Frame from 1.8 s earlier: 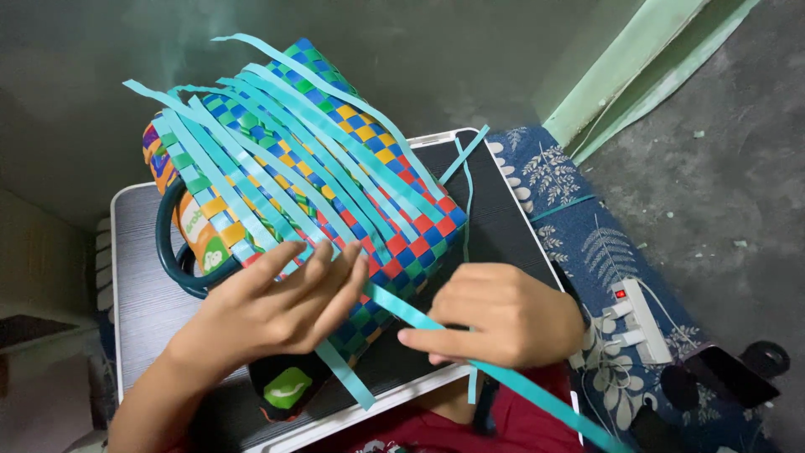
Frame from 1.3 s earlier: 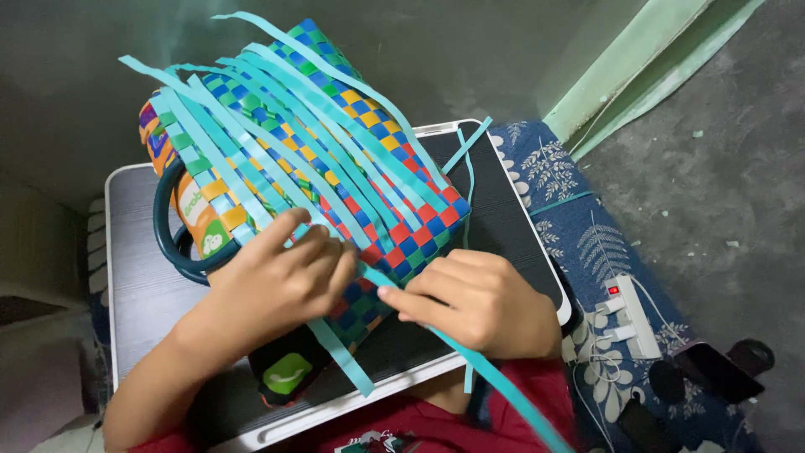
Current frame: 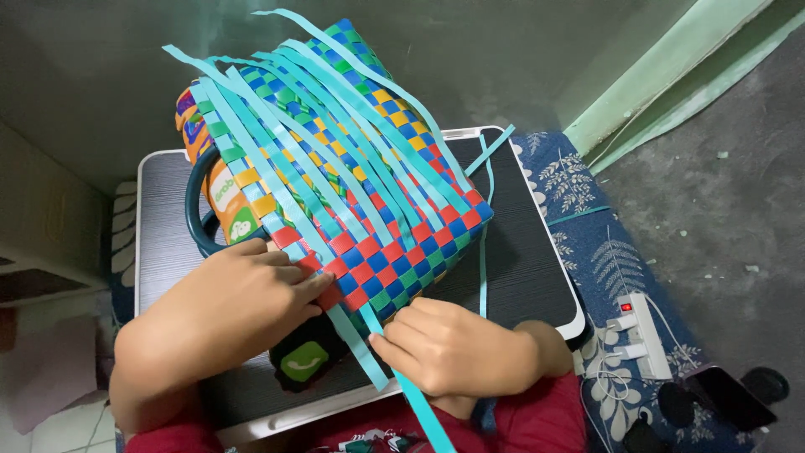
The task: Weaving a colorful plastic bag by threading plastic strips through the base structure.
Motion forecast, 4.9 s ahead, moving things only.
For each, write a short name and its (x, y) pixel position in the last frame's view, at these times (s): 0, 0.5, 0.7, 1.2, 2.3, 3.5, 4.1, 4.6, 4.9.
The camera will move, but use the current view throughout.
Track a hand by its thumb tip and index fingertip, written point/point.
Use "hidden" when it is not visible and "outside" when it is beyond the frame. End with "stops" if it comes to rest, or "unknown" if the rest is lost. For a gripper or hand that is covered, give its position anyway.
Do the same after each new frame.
light blue plastic strip: (409, 390) (439, 383) (442, 384) (409, 392) (386, 367) (285, 212) (270, 193) (262, 183) (261, 176)
left hand: (322, 308)/(311, 296) (318, 318)/(307, 306) (317, 324)/(314, 303) (314, 324)/(302, 305) (358, 299)/(346, 284) (213, 113)/(180, 100) (173, 90)/(158, 101) (165, 93)/(151, 100) (161, 80)/(152, 78)
right hand: (387, 350)/(378, 337) (394, 335)/(380, 329) (393, 339)/(378, 330) (366, 314)/(351, 301) (406, 300)/(380, 283) (371, 370)/(324, 271) (365, 334)/(331, 272) (357, 312)/(336, 270) (364, 309)/(341, 270)

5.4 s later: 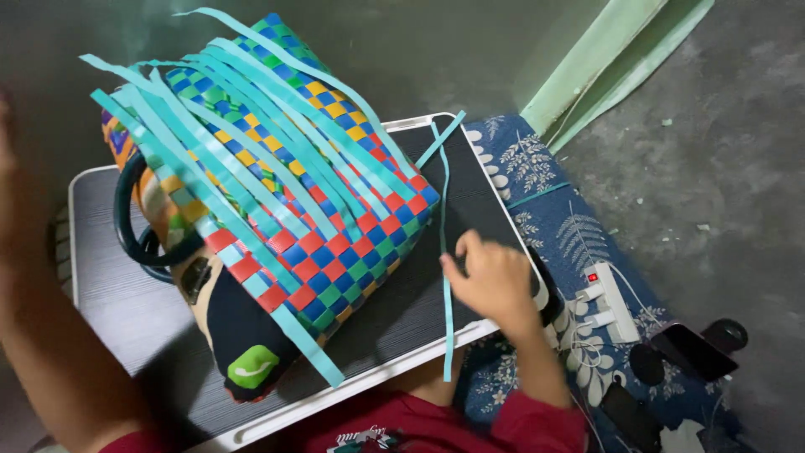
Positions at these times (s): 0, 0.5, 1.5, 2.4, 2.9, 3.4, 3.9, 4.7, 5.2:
light blue plastic strip: (444, 245) (470, 257) (334, 266) (296, 163) (248, 196) (253, 197) (217, 169) (211, 153) (214, 153)
left hand: outside/(17, 76) (55, 163)/(31, 129) (321, 246)/(356, 233) (141, 91)/(131, 116) (128, 80)/(114, 88) (82, 66)/(91, 91) (85, 69)/(82, 86) (122, 103)/(132, 83) (120, 104)/(133, 87)
right hand: (445, 257)/(465, 254) (471, 278)/(478, 283) (434, 343)/(445, 344) (420, 272)/(390, 261) (392, 252)/(367, 190) (348, 264)/(322, 269) (324, 277)/(315, 293) (282, 246)/(294, 243) (289, 254)/(306, 246)

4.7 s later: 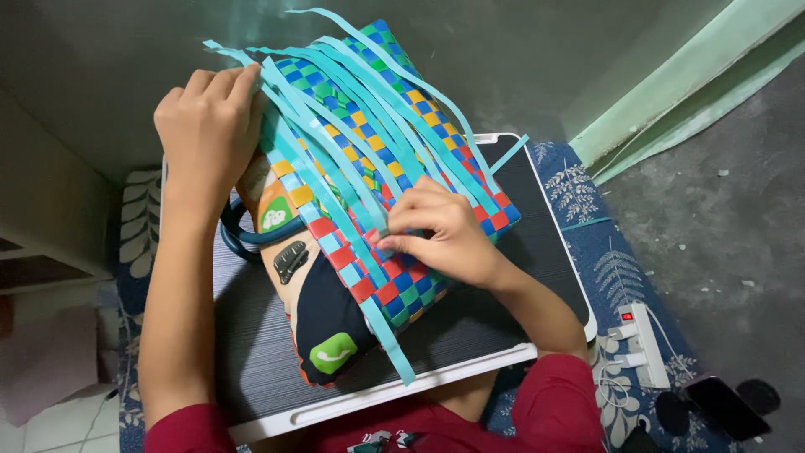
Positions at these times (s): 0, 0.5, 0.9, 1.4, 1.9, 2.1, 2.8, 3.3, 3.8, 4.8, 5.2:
light blue plastic strip: hidden hidden hidden hidden hidden hidden (516, 236) (473, 122) (331, 119) (338, 131) (344, 152)
left hand: (241, 85)/(254, 69) (239, 87)/(254, 72) (240, 91)/(256, 70) (215, 94)/(206, 30) (233, 117)/(221, 80) (249, 124)/(240, 95) (253, 139)/(241, 106) (353, 181)/(349, 138) (385, 175)/(387, 169) (375, 155)/(369, 129) (329, 135)/(311, 141)
right hand: (375, 243)/(388, 241) (376, 251)/(394, 246) (376, 254)/(398, 250) (427, 238)/(434, 182) (478, 225)/(479, 218) (474, 234)/(467, 221) (602, 300)/(595, 310) (526, 220)/(519, 228) (410, 240)/(412, 231) (450, 218)/(470, 194) (475, 163)/(484, 134)

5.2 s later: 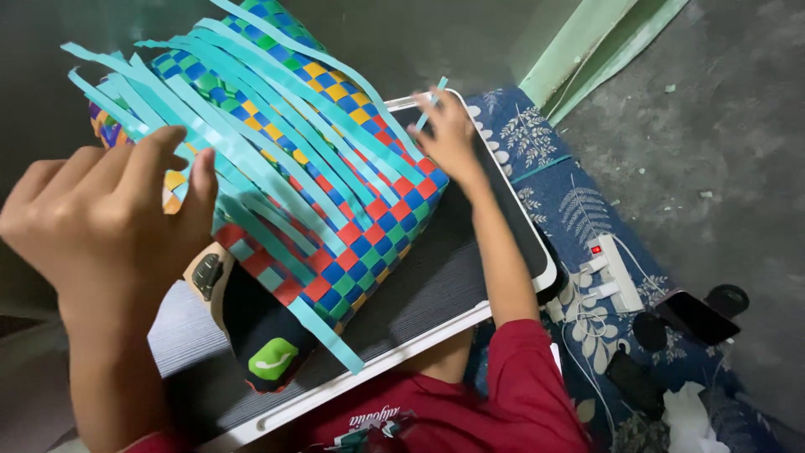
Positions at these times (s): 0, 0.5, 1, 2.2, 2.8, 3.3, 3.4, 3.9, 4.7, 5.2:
light blue plastic strip: (429, 106) (412, 123) (450, 163) outside outside outside outside outside (327, 50) (327, 50)
left hand: (197, 135)/(180, 146) (183, 141)/(161, 149) (176, 144)/(158, 152) (445, 68)/(419, 103) (401, 77)/(382, 101) (382, 78)/(372, 100) (381, 79)/(374, 100) (385, 91)/(369, 110) (251, 187)/(242, 208) (323, 263)/(261, 271)
right hand: (411, 127)/(413, 94) (418, 169)/(406, 132) (450, 168)/(442, 157) unknown

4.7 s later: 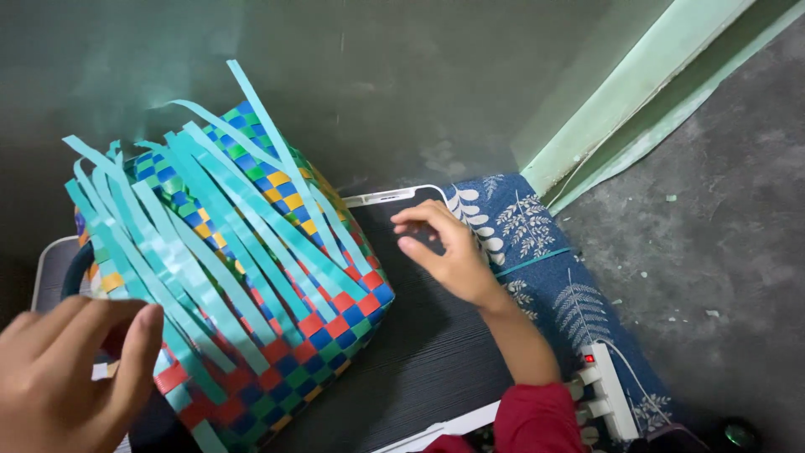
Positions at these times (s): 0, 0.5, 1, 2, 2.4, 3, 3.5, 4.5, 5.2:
light blue plastic strip: (289, 164) (289, 164) (289, 164) (267, 187) hidden hidden hidden hidden hidden
bunch of light blue plastic strips: (220, 239) (220, 239) (220, 239) (206, 248) (198, 249) (182, 237) (142, 253) (144, 231) (153, 229)
left hand: (161, 310)/(153, 326) (215, 392)/(153, 393) (141, 372)/(106, 369) (123, 258)/(97, 294) (83, 227)/(78, 244) (122, 245)/(95, 286) (92, 255)/(96, 267) (136, 235)/(108, 273) (131, 229)/(119, 280)
right hand: (404, 238)/(395, 223) (403, 231)/(384, 279) (356, 216)/(336, 213) (280, 227)/(277, 192) (244, 227)/(251, 183) (208, 226)/(220, 186) (162, 248)/(176, 194) (138, 285)/(148, 197) (169, 270)/(143, 190)

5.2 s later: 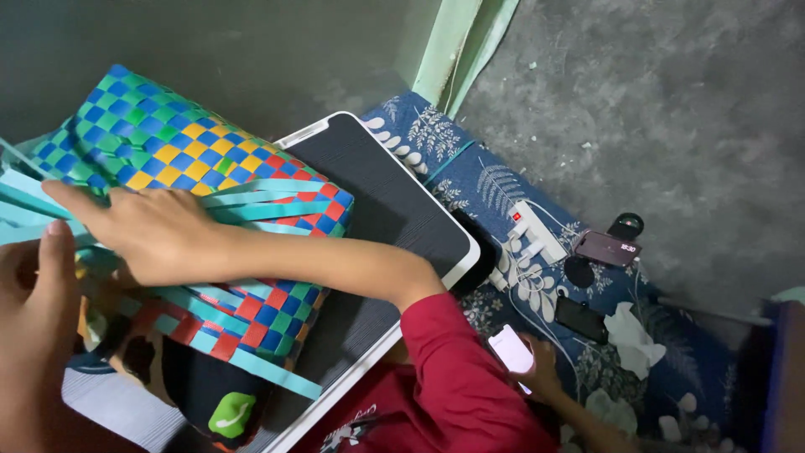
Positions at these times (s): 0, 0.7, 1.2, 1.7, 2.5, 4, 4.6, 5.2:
bunch of light blue plastic strips: (82, 220) (86, 224) (88, 227) (118, 224) (101, 219) (82, 219) (45, 230) outside
left hand: (60, 221)/(74, 279) (3, 239)/outside outside (128, 325)/(129, 322) (167, 236)/(177, 247) (71, 214)/(152, 252) (26, 226)/(118, 264) outside
right hand: (119, 260)/(49, 183) (141, 257)/(81, 197) (153, 258)/(89, 202) (155, 267)/(93, 198) (134, 257)/(71, 209) (156, 184)/(128, 160) (127, 260)/(101, 203) (166, 314)/(112, 263)

